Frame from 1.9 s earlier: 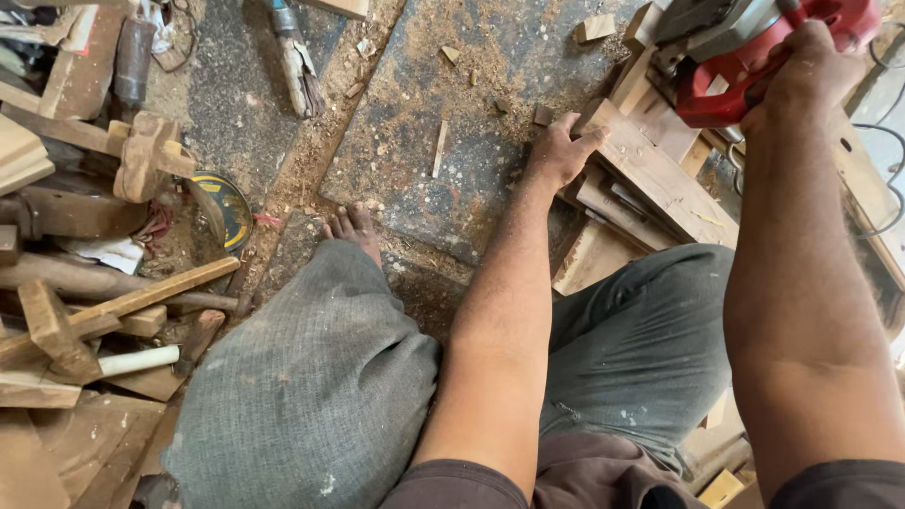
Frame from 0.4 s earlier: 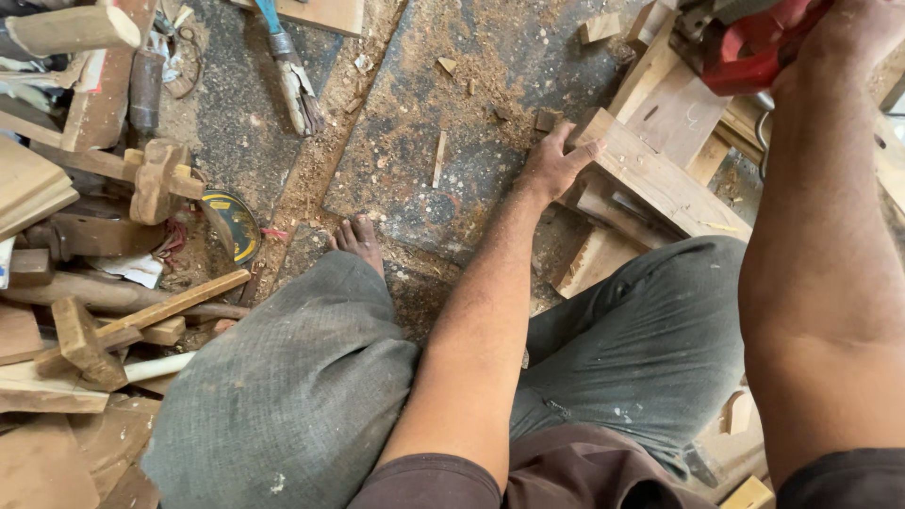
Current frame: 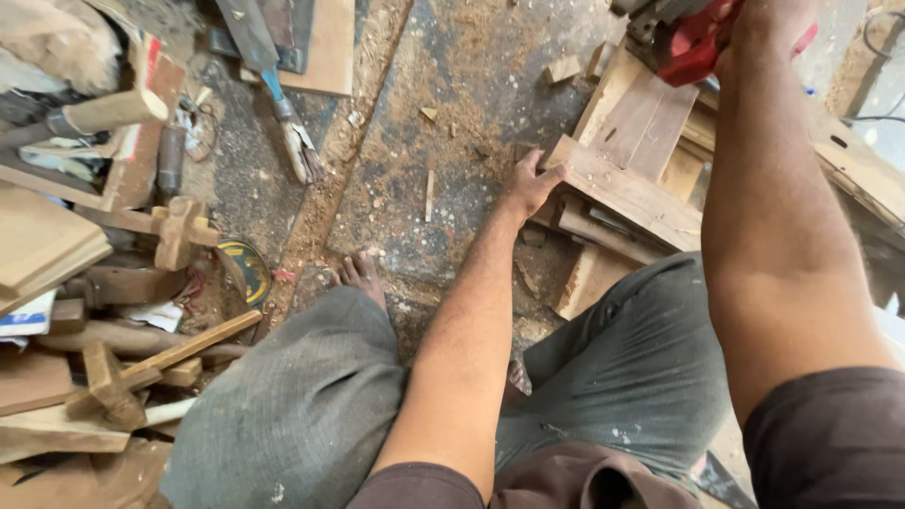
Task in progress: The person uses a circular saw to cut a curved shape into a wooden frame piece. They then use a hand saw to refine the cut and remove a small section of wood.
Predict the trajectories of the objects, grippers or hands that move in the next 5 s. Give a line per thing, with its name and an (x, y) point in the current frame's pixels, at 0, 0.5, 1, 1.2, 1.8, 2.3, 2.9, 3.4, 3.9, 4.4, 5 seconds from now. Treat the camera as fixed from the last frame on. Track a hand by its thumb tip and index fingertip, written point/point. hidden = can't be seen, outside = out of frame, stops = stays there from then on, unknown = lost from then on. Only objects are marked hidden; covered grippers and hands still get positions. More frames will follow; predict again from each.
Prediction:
red circular saw: (693, 31) (703, 74) (714, 122) (732, 202) (623, 276) (629, 257) (626, 250) (628, 246) (630, 237) (631, 228) (638, 220)
left hand: (580, 155)/(545, 140) (457, 102)/(436, 83) outside/(418, 27) (502, 32)/(500, 38) (581, 155)/(579, 144) (594, 159)/(594, 147) (595, 160)/(595, 148) (594, 160)/(595, 148) (599, 162)/(596, 153) stops

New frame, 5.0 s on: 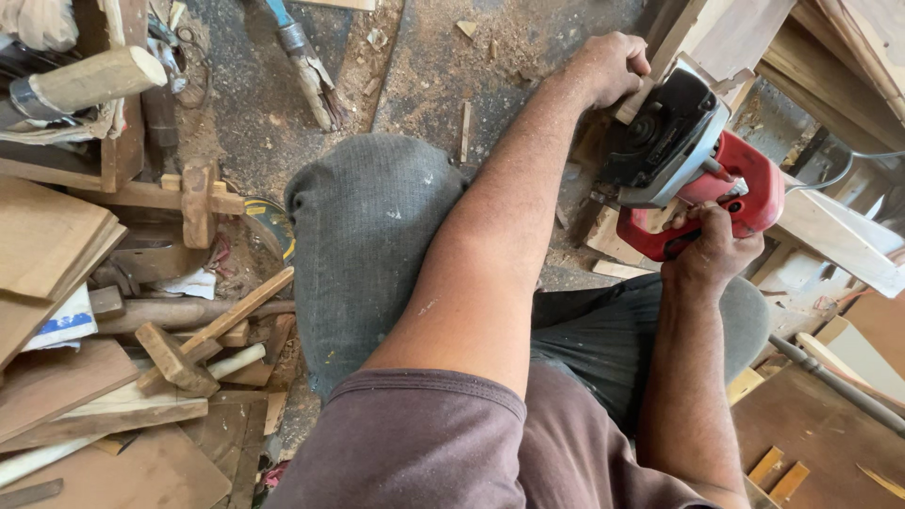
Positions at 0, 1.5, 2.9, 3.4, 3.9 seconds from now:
red circular saw: (690, 158) (734, 102) hidden hidden hidden
small wooden offcut block: (633, 102) (555, 3) outside stops
left hand: (641, 84)/(646, 71) (563, 28)/outside (595, 141)/(571, 121) (556, 173)/(546, 180) (461, 321)/(448, 280)
right hand: (710, 206)/(709, 195) (760, 136)/(771, 122) unknown

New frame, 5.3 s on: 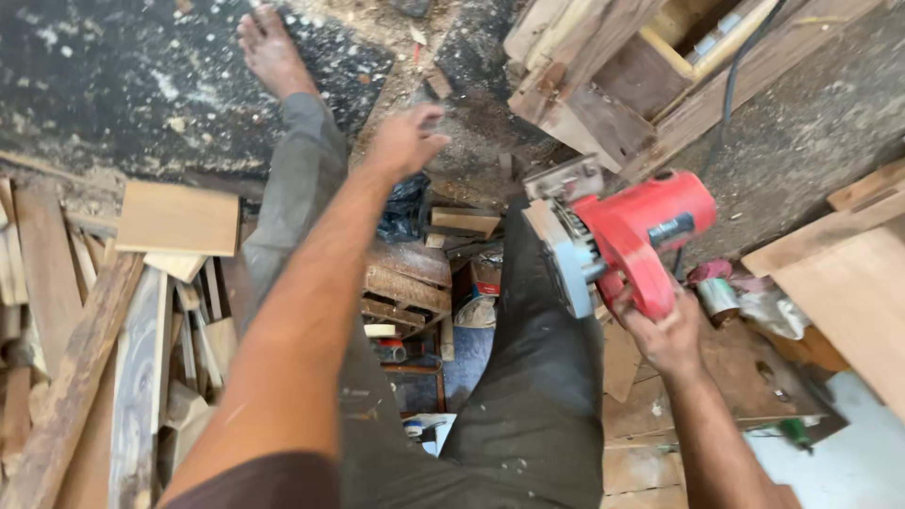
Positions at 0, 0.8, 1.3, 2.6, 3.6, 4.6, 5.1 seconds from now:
red circular saw: (619, 238) (574, 168) (543, 143) (552, 120) (615, 135) outside outside
left hand: (443, 140)/(433, 110) (396, 138)/(393, 128) (376, 65)/(378, 61) (519, 195)/(527, 165) (572, 231)/(608, 175) (46, 51)/(118, 13) outside
right hand: (625, 303)/(626, 287) (585, 204)/(595, 188) (561, 176)/(569, 168) (555, 161)/(564, 155) (642, 195)/(641, 186) (478, 265)/(485, 241) (473, 262)/(483, 240)

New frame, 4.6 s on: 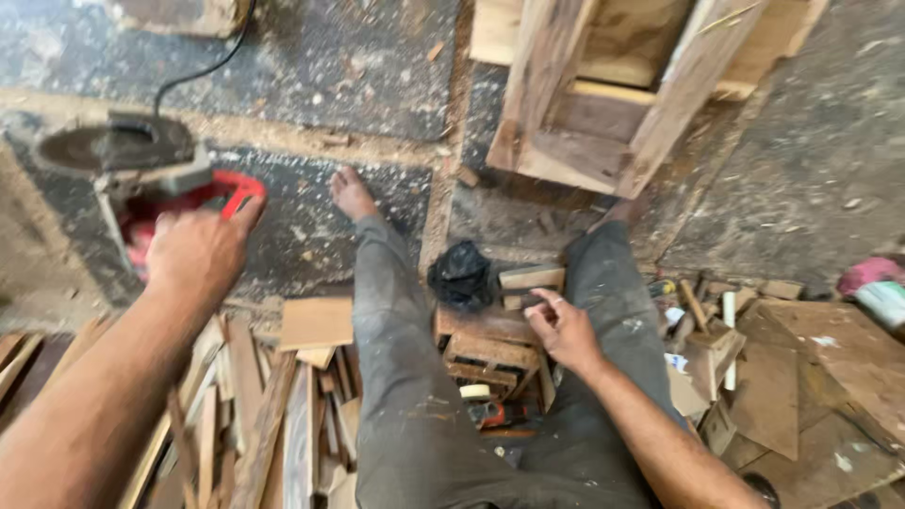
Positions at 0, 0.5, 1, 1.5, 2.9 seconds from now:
red circular saw: (141, 184) (318, 93) (336, 64) stops
wooden frame with curved cutout: (615, 78) (615, 78) (615, 78) (630, 56) outside
left hand: (235, 231)/(264, 202) (376, 109)/(365, 105) (421, 134)/(424, 105) (514, 152)/(490, 136) outside
right hand: (527, 309)/(532, 289) (528, 310)/(535, 289) (514, 309)/(520, 287) (513, 300)/(516, 279) outside

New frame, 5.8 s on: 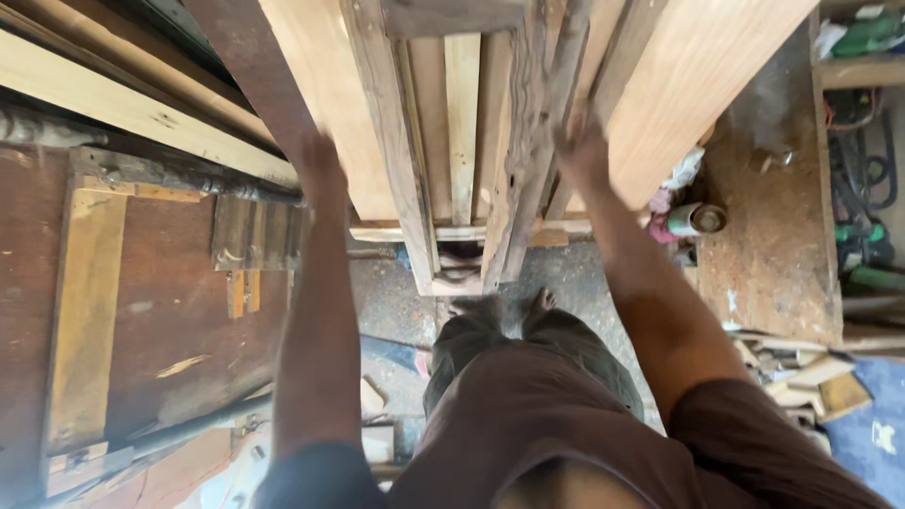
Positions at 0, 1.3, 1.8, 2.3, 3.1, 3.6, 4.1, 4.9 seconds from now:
wooden frame with grey-streaked rail: outside outside outside outside outside (523, 502) (528, 492) outside
left hand: (329, 143)/(323, 124) (631, 491)/(624, 487) (743, 435)/(742, 425) (654, 443)/(651, 438) (642, 457)/(634, 450) (647, 482)/(641, 493) (685, 505)/outside (677, 505)/outside
right hand: (552, 122)/(581, 99) (565, 337)/(542, 333) (526, 344)/(503, 345) (514, 371)/(505, 367) (639, 434)/(625, 428) unknown

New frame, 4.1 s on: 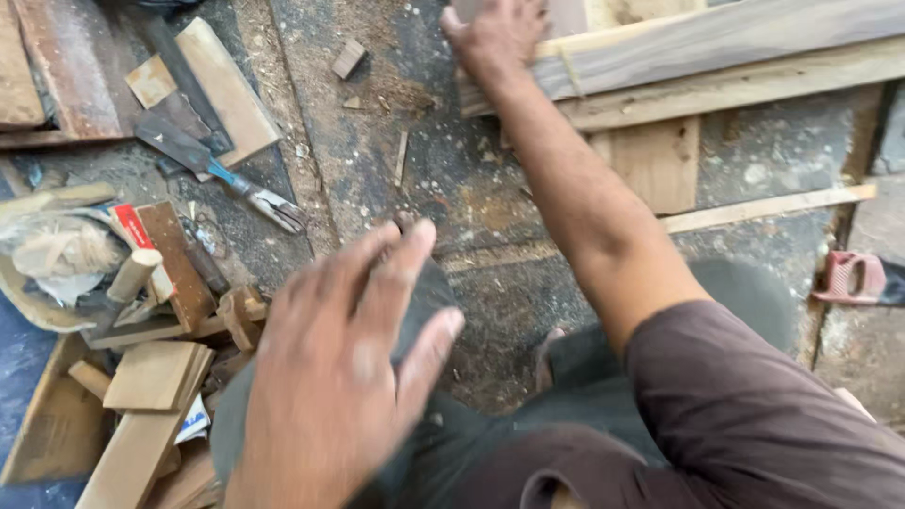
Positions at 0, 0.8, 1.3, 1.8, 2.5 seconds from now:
wooden frame with grey-streaked rail: (665, 42) outside stops
hand saw with red handle: (865, 280) (865, 280) (865, 280) (881, 295) (685, 214)
left hand: (451, 326)/(420, 232) (297, 90)/(277, 17) (240, 150)/(212, 98) (297, 140)/(282, 93) (622, 123)/(588, 65)
right hand: (441, 15)/outside (597, 69)/(615, 29) (774, 278)/(808, 292) (819, 291)/(823, 291) (650, 318)/(672, 286)

